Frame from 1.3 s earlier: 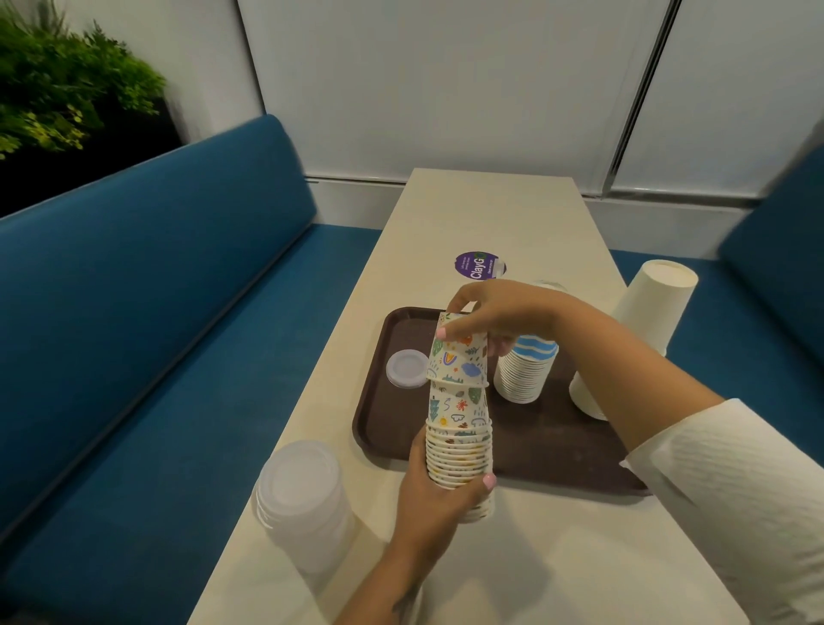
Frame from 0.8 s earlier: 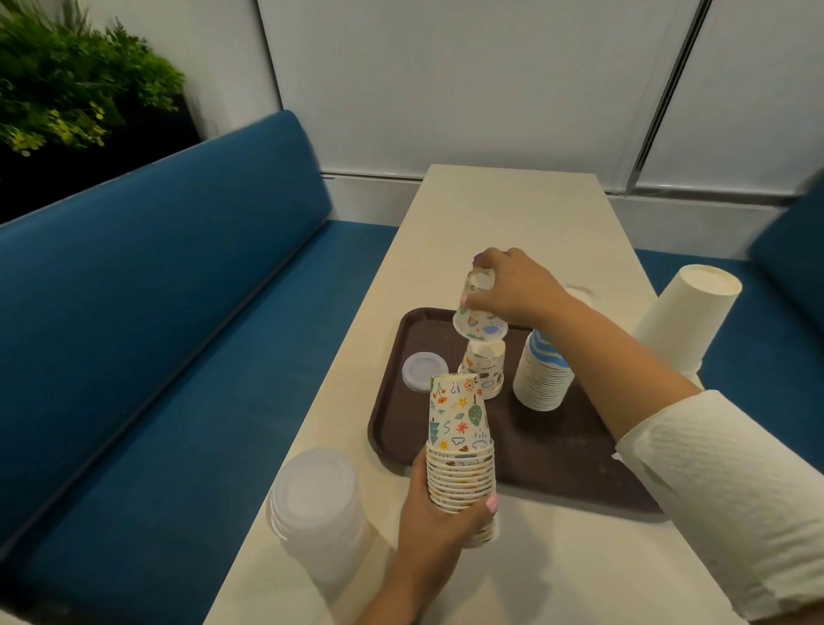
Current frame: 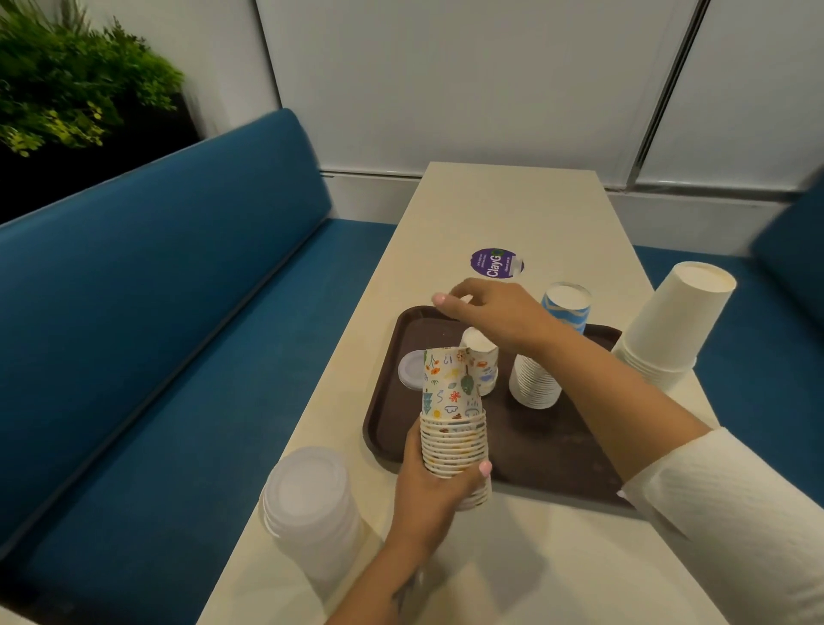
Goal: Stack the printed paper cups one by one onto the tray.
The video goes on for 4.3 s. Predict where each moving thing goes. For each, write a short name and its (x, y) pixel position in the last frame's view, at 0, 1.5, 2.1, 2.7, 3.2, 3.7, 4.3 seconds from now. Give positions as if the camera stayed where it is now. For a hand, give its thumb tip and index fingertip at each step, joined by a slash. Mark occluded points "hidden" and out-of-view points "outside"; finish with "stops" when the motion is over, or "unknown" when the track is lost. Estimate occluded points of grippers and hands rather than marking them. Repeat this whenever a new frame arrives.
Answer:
stack of printed paper cups: (453, 425) (451, 444) (450, 440) (474, 444) (464, 444) (454, 455) (452, 438)
printed paper cup: (451, 384) (469, 312) (469, 349) (487, 355) (487, 355) hidden hidden
printed paper cup: hidden (449, 408) (449, 403) (470, 370) (472, 301) (473, 318) (474, 347)
printed paper cup: hidden hidden hidden hidden (462, 408) (452, 421) (449, 404)
left hand: (496, 469)/(446, 415) (489, 480)/(443, 429) (486, 477)/(444, 426) (518, 468)/(469, 411) (507, 480)/(457, 425) (493, 491)/(449, 438) (489, 472)/(445, 423)
right hand: (434, 295)/(447, 293) (458, 303)/(485, 263) (454, 349)/(476, 312) (446, 356)/(462, 324) (457, 280)/(488, 258) (458, 312)/(481, 278) (463, 339)/(483, 297)

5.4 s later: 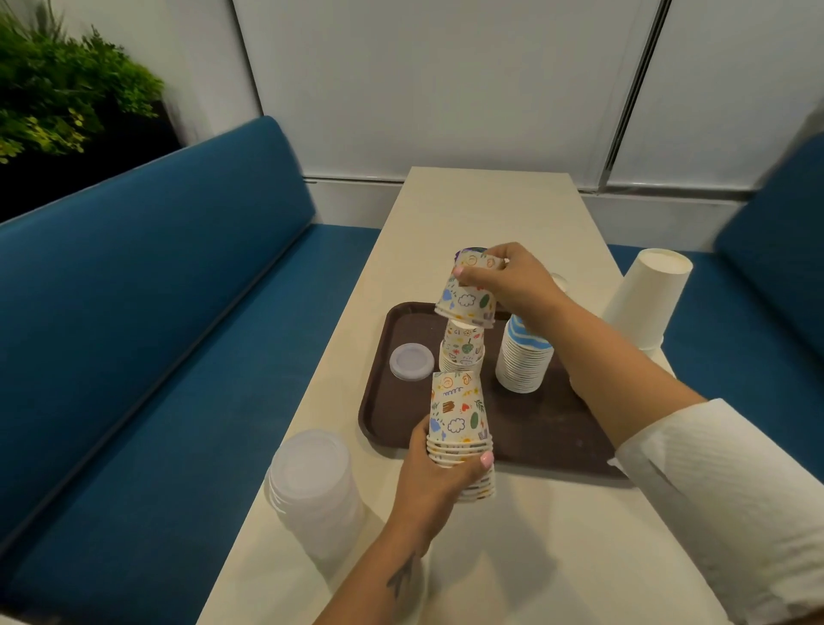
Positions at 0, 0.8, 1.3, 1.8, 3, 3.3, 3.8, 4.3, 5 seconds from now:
stack of printed paper cups: (460, 434) (447, 426) (456, 413) (472, 433) (448, 424) (453, 408) (467, 430) (452, 425) (453, 412)
printed paper cup: (470, 289) (458, 329) (459, 326) (459, 323) hidden hidden hidden hidden hidden
printed paper cup: (458, 407) (446, 403) (453, 387) (468, 374) (458, 333) (458, 335) (457, 337) (457, 340) hidden
printed paper cup: hidden hidden hidden hidden (443, 398) (449, 378) (465, 340) (461, 282) (463, 325)
left hand: (496, 462)/(451, 415) (480, 449)/(437, 410) (493, 436)/(444, 396) (509, 440)/(462, 397) (482, 440)/(435, 402) (491, 425)/(443, 387) (505, 442)/(452, 395) (482, 437)/(437, 397) (488, 425)/(435, 387)
right hand: (454, 272)/(480, 257) (445, 331)/(465, 297) (426, 317)/(437, 317) (448, 350)/(461, 317) (446, 329)/(452, 290) (412, 331)/(428, 313) (436, 324)/(453, 293) (441, 269)/(467, 243) (437, 296)/(454, 272)

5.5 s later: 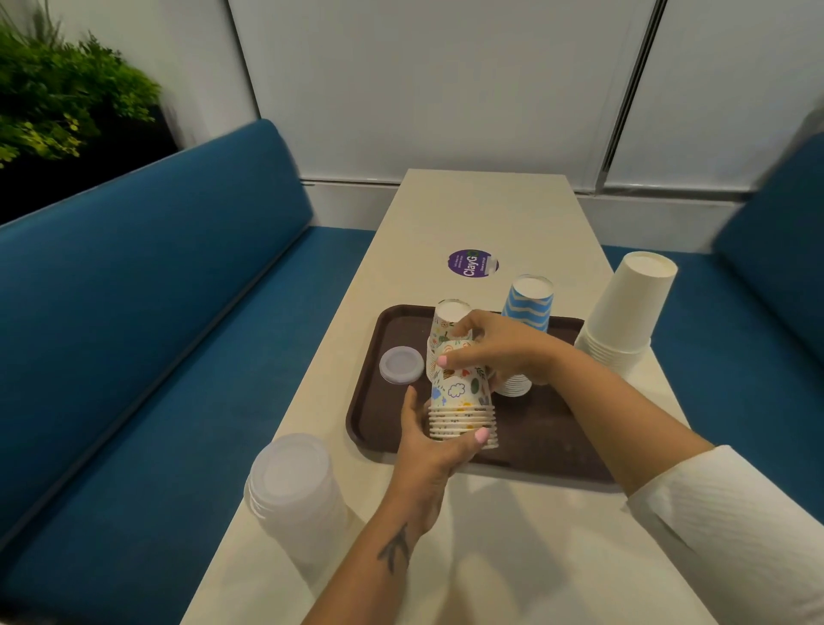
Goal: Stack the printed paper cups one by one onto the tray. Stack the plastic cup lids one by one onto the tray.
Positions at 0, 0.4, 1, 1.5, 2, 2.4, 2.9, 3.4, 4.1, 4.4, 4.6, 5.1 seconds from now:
stack of printed paper cups: (462, 412) (457, 417) (445, 409) (443, 406) (445, 402) (444, 379) (457, 357) (458, 252) (450, 305) stops
small stack of printed paper cups: (461, 380) (454, 346) (443, 270) (439, 275) (444, 312) (449, 302) (449, 302) (449, 302) hidden hidden hidden hidden
left hand: (499, 442)/(430, 380) (492, 439)/(434, 383) (474, 441)/(425, 394) (472, 437)/(425, 391) (476, 434)/(428, 388) (478, 407)/(428, 367) (489, 395)/(417, 360) (460, 395)/(433, 373) (453, 381)/(427, 358) (457, 383)/(428, 359) (450, 377)/(424, 343) (158, 459)/(148, 421)
right hand: (437, 362)/(450, 337) (439, 328)/(455, 303) (434, 247)/(468, 224) (428, 270)/(455, 231) (434, 313)/(453, 284) (409, 318)/(430, 293) (435, 349)/(450, 321) (441, 241)/(471, 208) (433, 314)/(455, 277) (430, 314)/(459, 263) (419, 277)/(439, 241) (308, 400)/(318, 352)

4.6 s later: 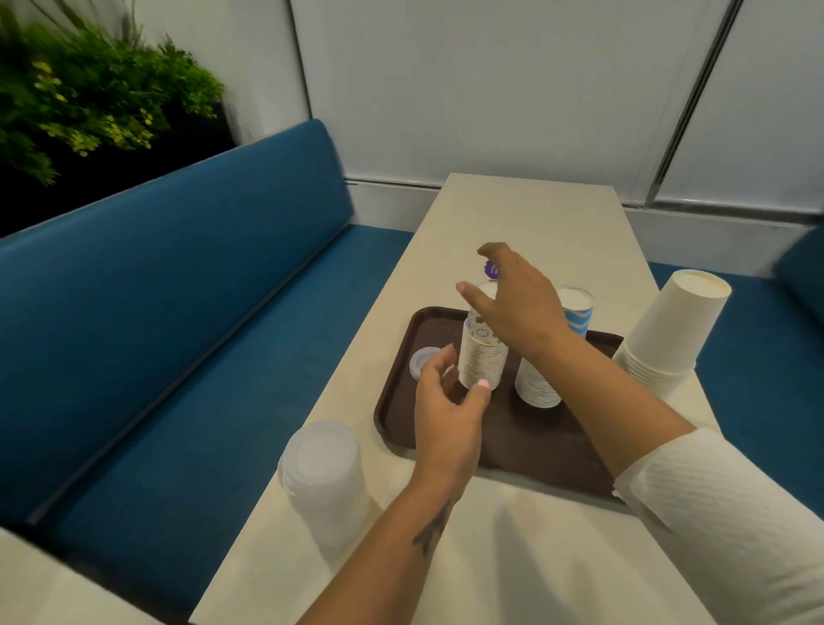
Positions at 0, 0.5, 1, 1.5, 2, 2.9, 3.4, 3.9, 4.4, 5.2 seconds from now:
bunch of translucent plastic lids: (321, 461) (321, 461) (321, 461) (315, 459) (318, 424) (312, 439) (297, 411) (279, 381) (324, 362) (322, 352)
left hand: (482, 379)/(459, 343) (213, 424)/(208, 388) (258, 492)/(254, 424) (279, 491)/(274, 417) (263, 427)/(264, 390) (286, 441)/(307, 444) (277, 400)/(306, 413) (214, 358)/(325, 378) (299, 333)/(363, 364) (301, 338)/(351, 340)
right hand: (459, 279)/(481, 245) (346, 386)/(358, 343) (295, 515)/(294, 404) (304, 500)/(295, 413) (299, 463)/(300, 376) (290, 487)/(294, 395) (271, 458)/(276, 369) (246, 433)/(273, 340) (299, 398)/(317, 314) (307, 368)/(325, 302)

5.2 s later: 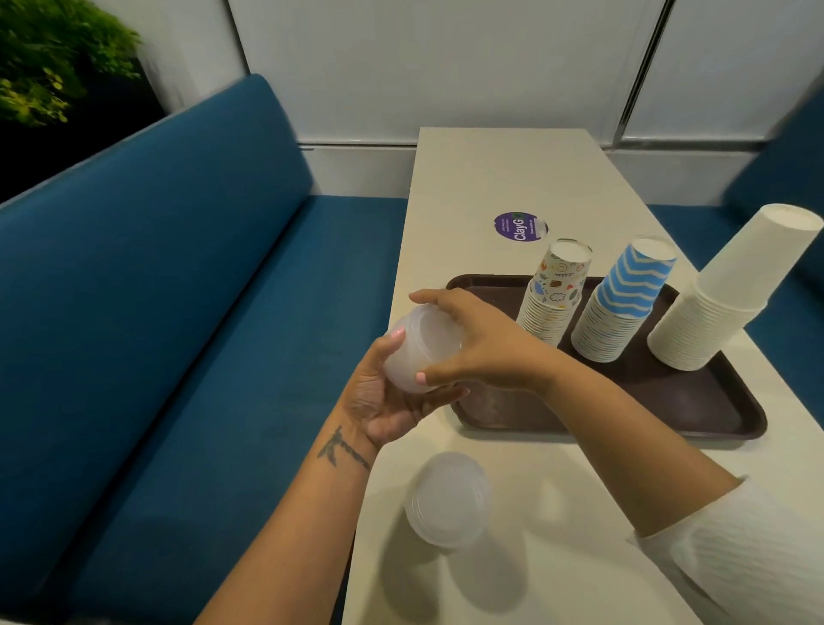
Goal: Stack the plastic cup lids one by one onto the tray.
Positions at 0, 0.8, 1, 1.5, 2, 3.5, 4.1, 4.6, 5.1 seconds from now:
bunch of translucent plastic lids: (422, 349) (427, 336) (425, 334) (422, 329) (397, 338) (422, 346) (390, 323) (408, 333) (389, 325)
translucent plastic lid: hidden hidden (444, 318) (469, 278) (478, 340) (475, 333) stops
translucent plastic lid: hidden hidden hidden hidden hidden (434, 319) (452, 304) (458, 320) (453, 294)
left hand: (421, 339)/(450, 329) (416, 317)/(450, 322) (416, 311)/(450, 324) (417, 309)/(444, 317) (380, 319)/(422, 324) (420, 309)/(451, 321) (405, 329)/(420, 296) (421, 336)/(444, 318) (400, 322)/(420, 309)
right hand: (412, 371)/(406, 290) (423, 358)/(414, 290) (427, 348)/(422, 288) (447, 294)/(448, 249) (478, 353)/(460, 313) (433, 344)/(412, 295) (450, 294)/(428, 292) (444, 306)/(436, 314) (432, 320)/(437, 255)

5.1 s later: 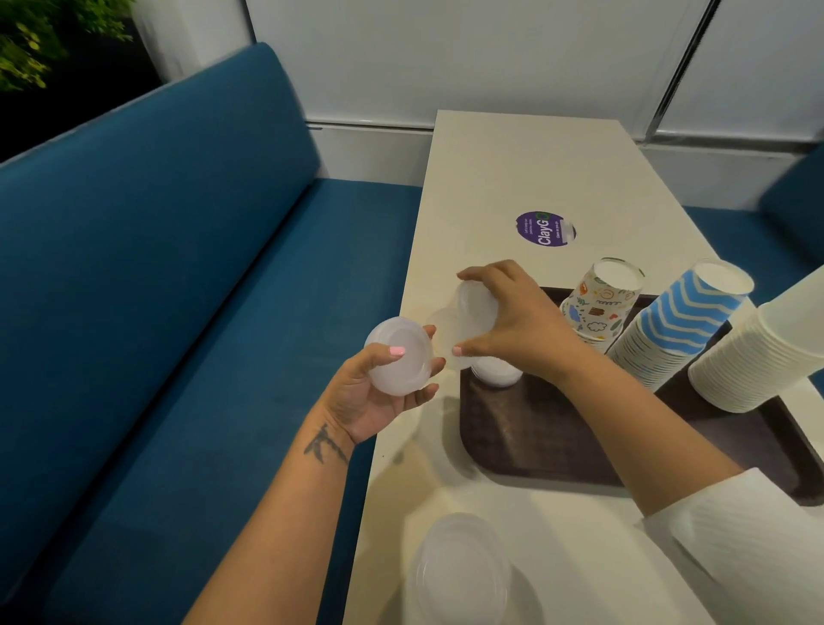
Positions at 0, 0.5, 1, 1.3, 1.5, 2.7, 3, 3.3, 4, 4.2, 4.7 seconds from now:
bunch of translucent plastic lids: (398, 356) (401, 353) (423, 362) (413, 355) (405, 355) (425, 362) (422, 367) (433, 368) (421, 373) stops
translucent plastic lid: (474, 317) (456, 337) (459, 344) (471, 336) (488, 355) (498, 371) stops
translucent plastic lid: hidden hidden hidden hidden hidden (435, 347) (447, 337) (440, 357) (457, 328) (450, 344) (445, 335)
left hand: (412, 360)/(435, 333) (403, 350)/(436, 323) (437, 364)/(461, 343) (417, 354)/(458, 334) (415, 355)/(439, 332) (396, 312)/(459, 334) (387, 315)/(460, 340) (402, 313)/(469, 340) (400, 324)/(452, 350) (414, 337)/(460, 348) (415, 324)/(454, 331)
right hand: (448, 348)/(458, 270) (440, 373)/(439, 297) (447, 383)/(430, 305) (455, 373)/(452, 303) (486, 382)/(470, 318) (427, 382)/(409, 316) (436, 372)/(421, 307) (428, 397)/(411, 326) (440, 352)/(436, 294) (436, 371)/(426, 311) (426, 358)/(425, 297)

